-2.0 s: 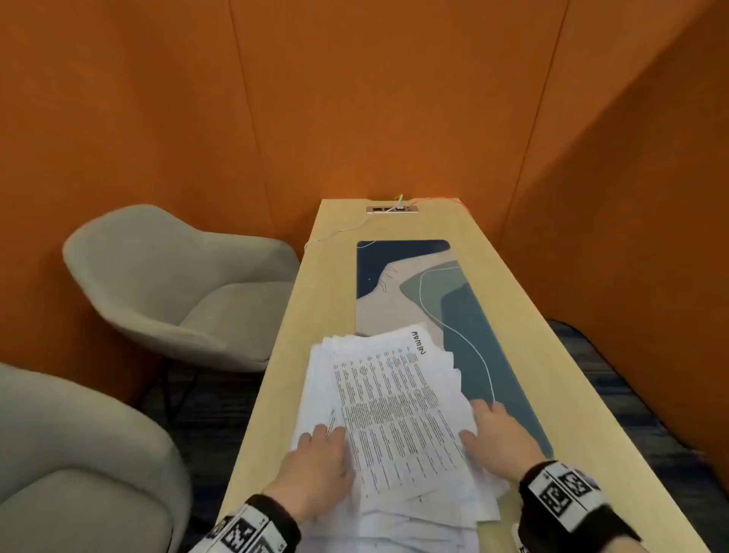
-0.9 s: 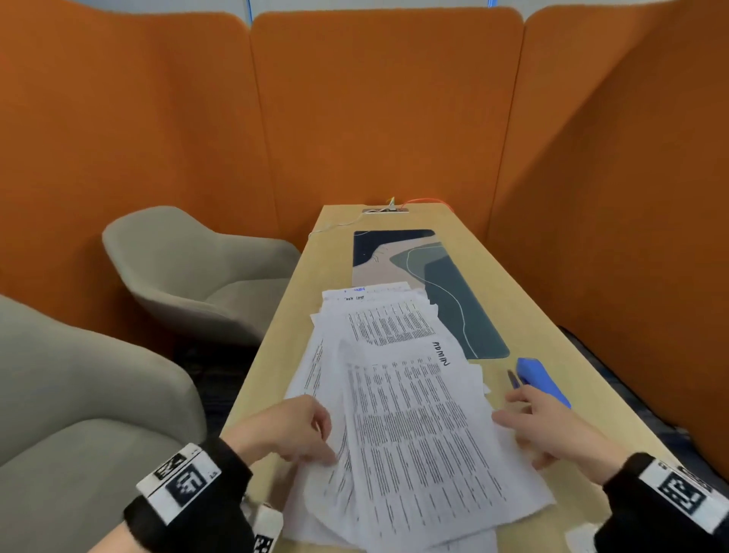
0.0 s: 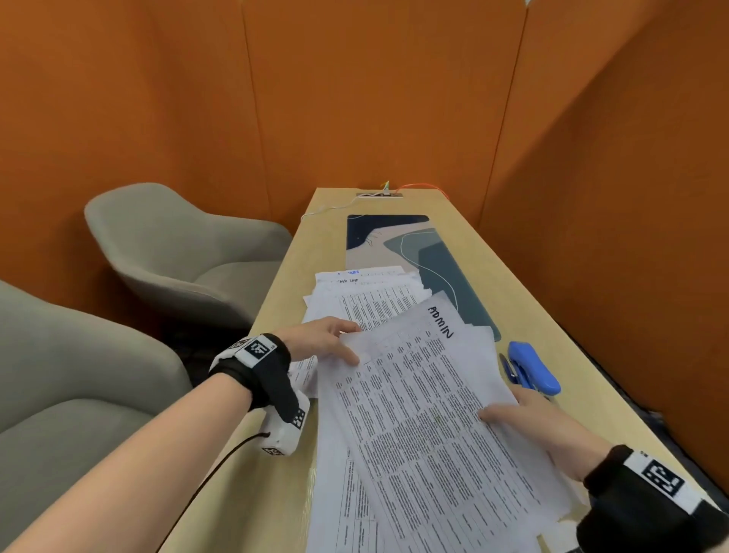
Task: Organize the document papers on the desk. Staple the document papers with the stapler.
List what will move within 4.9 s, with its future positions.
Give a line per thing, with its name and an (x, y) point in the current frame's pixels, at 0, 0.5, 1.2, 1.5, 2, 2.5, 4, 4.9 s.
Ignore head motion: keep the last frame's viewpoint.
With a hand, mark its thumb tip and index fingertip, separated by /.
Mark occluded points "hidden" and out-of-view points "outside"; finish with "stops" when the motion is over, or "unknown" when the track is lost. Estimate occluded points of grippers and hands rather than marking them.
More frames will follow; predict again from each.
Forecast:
printed document marked ADMIN: (435, 431) (459, 453) (440, 449) (453, 448) (444, 468) (438, 477) (420, 481) (416, 480)
blue stapler: (531, 369) (531, 369) (531, 369) (526, 376) (446, 353) (415, 407) (397, 401) (382, 376)
second set of printed sheets: (374, 304) (384, 320) (364, 292) stops
loose pile of printed papers: (362, 296) (364, 320) (356, 308) (351, 311) stops
left hand: (360, 365)/(367, 353) (351, 379)/(373, 349) (338, 333)/(345, 309) (382, 399)/(375, 391) (372, 441)/(370, 402) (381, 445)/(358, 373) (388, 434)/(351, 375) (403, 452)/(354, 375)
right hand: (486, 416)/(482, 412) (525, 432)/(503, 414) (490, 409)/(504, 410) (517, 361)/(530, 367) (441, 347)/(456, 350) (399, 413)/(417, 383) (385, 404)/(401, 386) (388, 382)/(400, 363)

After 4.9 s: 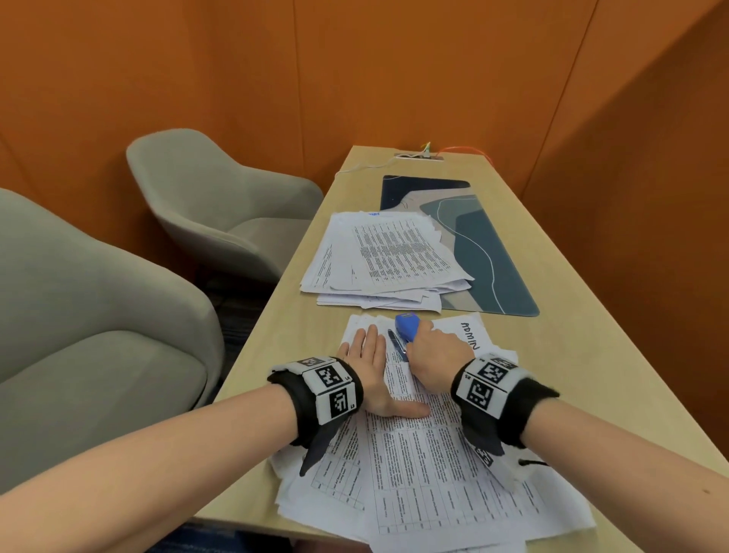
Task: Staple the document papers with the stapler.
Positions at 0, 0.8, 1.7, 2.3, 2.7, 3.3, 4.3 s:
printed document marked ADMIN: (435, 442) (442, 441) (455, 441) (457, 454) (451, 451) (450, 449) (444, 448)
blue stapler: (410, 337) (485, 383) (506, 391) (490, 378) (483, 374) (481, 367) (469, 354)
left hand: (425, 414)/(380, 334) (424, 403)/(389, 342) (457, 400)/(448, 341) (470, 414)/(449, 343) (469, 414)/(443, 342) (468, 430)/(438, 340) (464, 429)/(431, 337)
right hand: (415, 344)/(429, 328) (484, 374)/(495, 372) (505, 384)/(515, 378) (486, 370)/(496, 367) (491, 374)/(487, 370) (479, 364)/(494, 365) (470, 354)/(485, 350)

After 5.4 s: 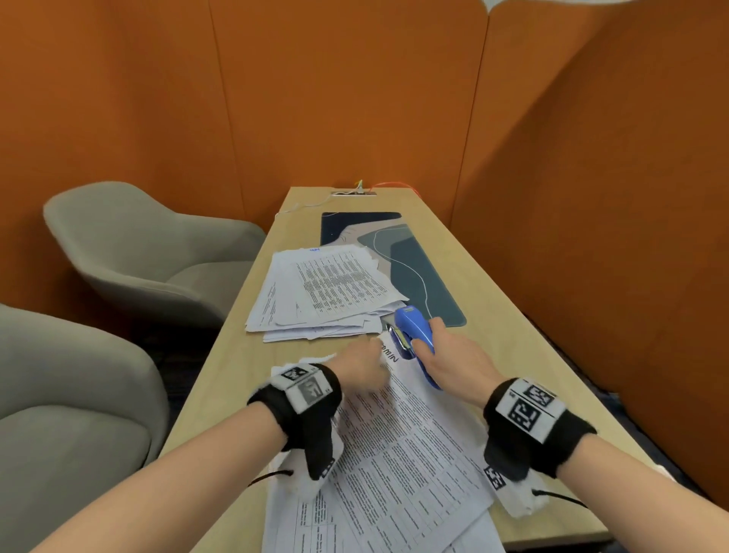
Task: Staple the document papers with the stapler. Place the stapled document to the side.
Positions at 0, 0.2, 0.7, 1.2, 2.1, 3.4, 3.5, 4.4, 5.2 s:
printed document marked ADMIN: (393, 447) (393, 447) (393, 447) (393, 447) (393, 447) (393, 447) (393, 447) (387, 417) (385, 236)
blue stapler: (417, 339) (425, 332) (448, 335) (482, 390) (526, 414) stops
left hand: (395, 367)/(376, 348) (410, 342)/(417, 346) (431, 335)/(421, 328) (400, 307)/(400, 307) outside (637, 418)/(638, 419) (483, 366)/(486, 370) (350, 354)/(361, 338) (320, 230)/(318, 221)
right hand: (417, 337)/(427, 338) (424, 334)/(433, 328) (446, 338)/(459, 334) (484, 373)/(498, 376) outside (645, 341)/(622, 353) (544, 358)/(532, 373) (426, 369)/(434, 374) (425, 244)/(423, 218)

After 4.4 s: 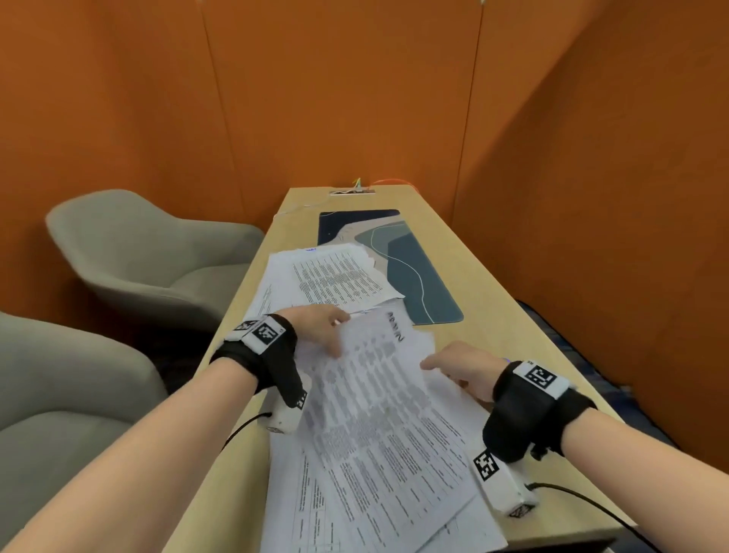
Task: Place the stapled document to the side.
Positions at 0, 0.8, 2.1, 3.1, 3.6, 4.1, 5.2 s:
printed document marked ADMIN: (376, 416) (362, 233) (337, 273) (325, 280) (323, 288) (325, 286) (327, 282)
left hand: (340, 353)/(352, 337) (302, 228)/(299, 220) (268, 210)/(279, 188) (261, 217)/(275, 199) (255, 209)/(273, 195) (259, 219)/(234, 177) (267, 239)/(266, 239)
right hand: (418, 366)/(427, 371) (409, 239)/(407, 212) (407, 196)/(389, 186) (389, 212)/(405, 179) (400, 210)/(393, 187) (393, 221)/(382, 213) (390, 239)/(379, 229)

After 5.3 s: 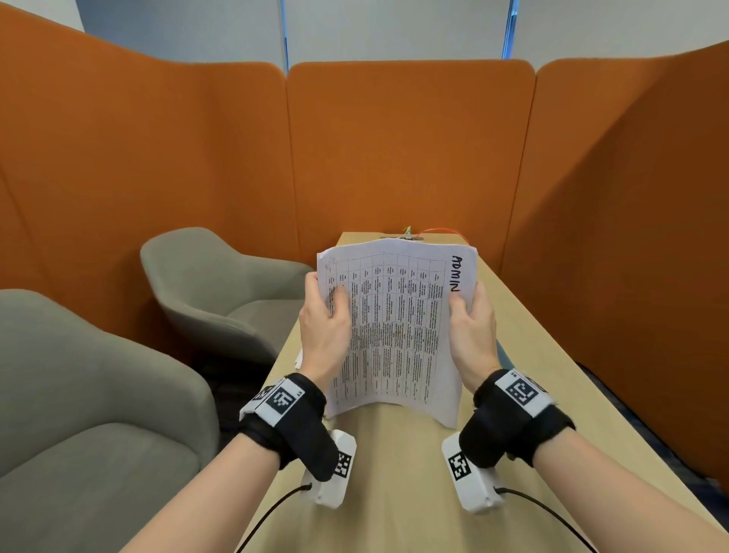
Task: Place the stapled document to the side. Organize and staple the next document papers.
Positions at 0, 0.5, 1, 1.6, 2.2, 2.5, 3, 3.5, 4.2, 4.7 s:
printed document marked ADMIN: (395, 328) (418, 452) (418, 475) (420, 473) (411, 454) (410, 480) (422, 476) (420, 472) (423, 464) (441, 399)
blue stapler: (579, 475) (579, 475) (579, 475) (563, 477) (386, 331) (370, 333) (359, 326) (357, 325) (359, 320) (509, 406)
left hand: (340, 284)/(338, 285) (355, 361)/(361, 363) (344, 391)/(356, 395) (344, 382)/(348, 386) (348, 361)/(350, 368) (358, 357)/(361, 364) (360, 353)/(360, 353) (384, 355)/(376, 352) (370, 382)/(359, 344) (376, 342)/(384, 326)
right hand: (453, 291)/(443, 280) (471, 385)/(462, 384) (472, 416)/(456, 412) (556, 456)/(571, 469) (388, 319)/(404, 321) (377, 313)/(385, 325) (372, 296)/(374, 314) (371, 291)/(375, 312) (382, 280)/(380, 306) (487, 363)/(473, 376)

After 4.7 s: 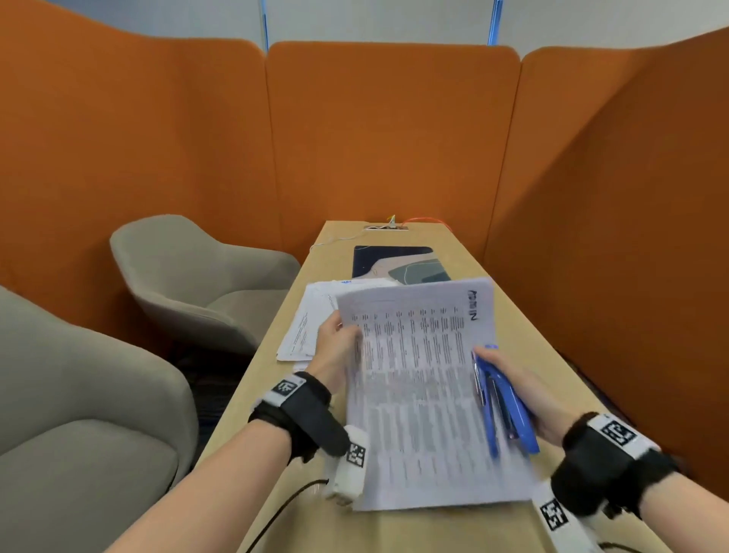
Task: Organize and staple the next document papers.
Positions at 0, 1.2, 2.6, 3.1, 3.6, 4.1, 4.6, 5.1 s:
printed document marked ADMIN: (427, 390) (513, 432) (506, 413) stops
blue stapler: (503, 401) (547, 426) (446, 404) (416, 443) (412, 438) (342, 424) (339, 424) (330, 423)
second set of printed sheets: (319, 310) (356, 311) (373, 483) (363, 491) (361, 488) (352, 504) stops
left hand: (360, 332)/(369, 316) (342, 353)/(345, 342) (338, 476)/(341, 470) (308, 411)/(308, 399) (306, 397)/(319, 357) (325, 469)/(298, 396) (324, 472)/(298, 398) (332, 469)/(297, 392)
right hand: (474, 352)/(458, 365) (509, 373)/(508, 400) (414, 379)/(428, 400) (379, 428)/(392, 438) (383, 423)/(398, 435) (324, 414)/(341, 397) (324, 421)/(336, 404) (315, 417)/(339, 396)

